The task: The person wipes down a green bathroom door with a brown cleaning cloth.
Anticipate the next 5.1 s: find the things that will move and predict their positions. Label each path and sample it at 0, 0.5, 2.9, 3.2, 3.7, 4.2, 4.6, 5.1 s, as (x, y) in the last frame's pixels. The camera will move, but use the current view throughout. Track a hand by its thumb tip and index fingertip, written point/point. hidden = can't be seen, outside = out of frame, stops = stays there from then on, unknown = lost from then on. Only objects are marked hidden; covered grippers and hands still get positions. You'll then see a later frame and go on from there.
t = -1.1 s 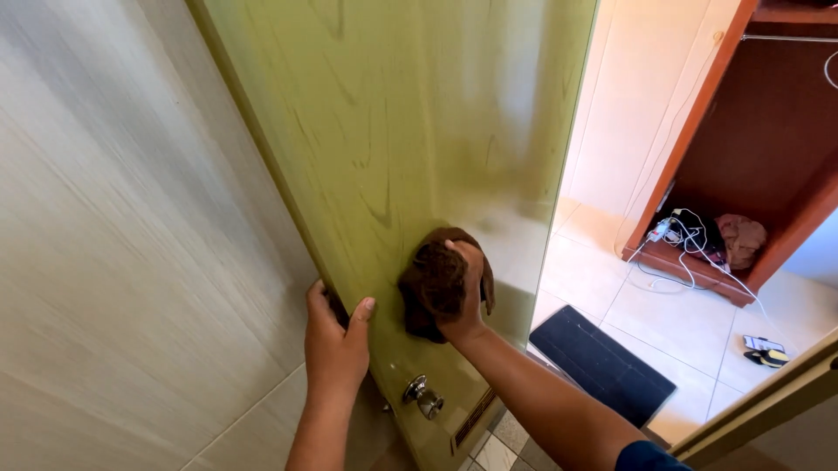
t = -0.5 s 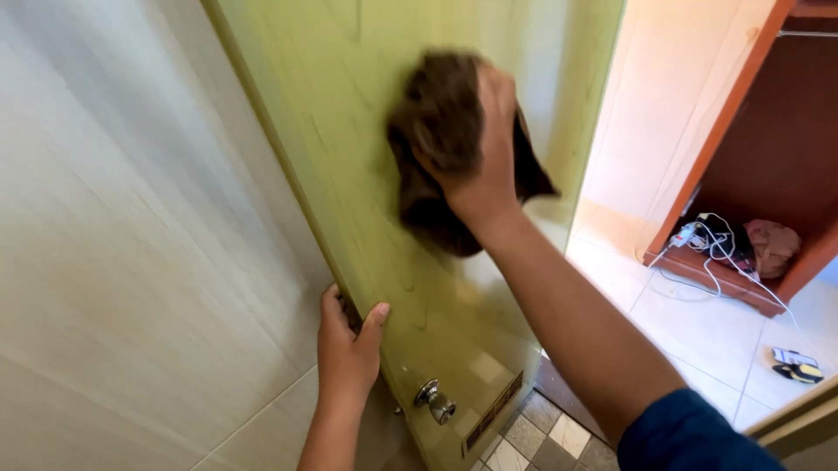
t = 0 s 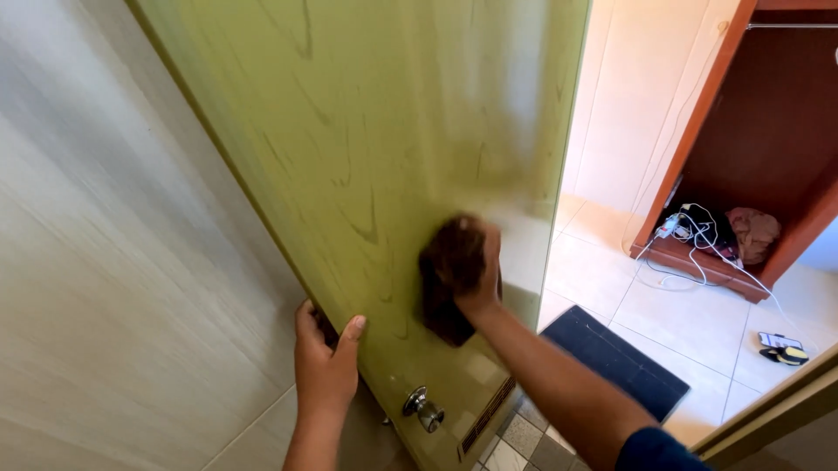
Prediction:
brown cleaning cloth: (454, 275) hidden hidden (506, 226) (508, 286) (497, 287) (497, 208) (502, 294)
left hand: (359, 318)/(323, 295) (358, 325)/(325, 303) (346, 336)/(314, 312) (349, 330)/(316, 310) (347, 336)/(324, 323) (349, 331)/(317, 313) (352, 333)/(328, 313) (351, 331)/(320, 311)

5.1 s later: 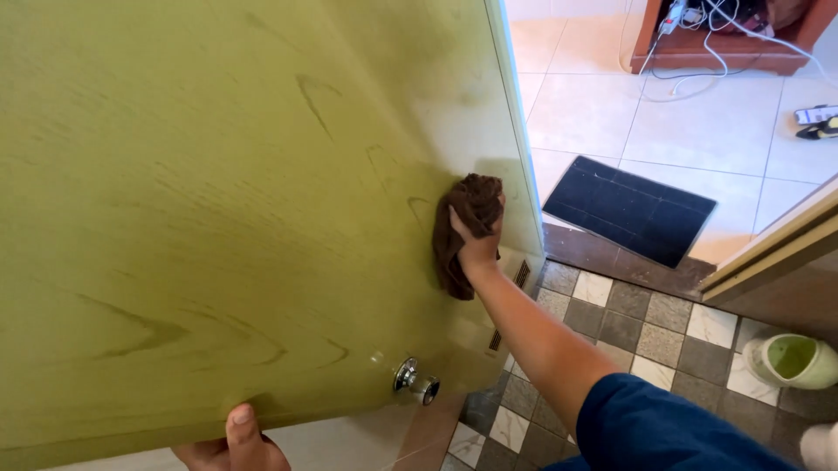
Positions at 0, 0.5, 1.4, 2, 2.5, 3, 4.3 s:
brown cleaning cloth: (467, 229) (348, 86) (427, 160) (429, 177) (443, 273) (255, 88) outside
left hand: (239, 400)/(194, 378) (243, 409)/(200, 381) (247, 390)/(211, 358) (251, 390)/(211, 360) (238, 393)/(197, 361) (243, 385)/(202, 355) (249, 379)/(212, 349)
right hand: (450, 208)/(477, 185) (291, 102)/outside (396, 142)/(449, 86) (405, 174)/(433, 129) (429, 252)/(455, 227) (192, 76)/outside outside

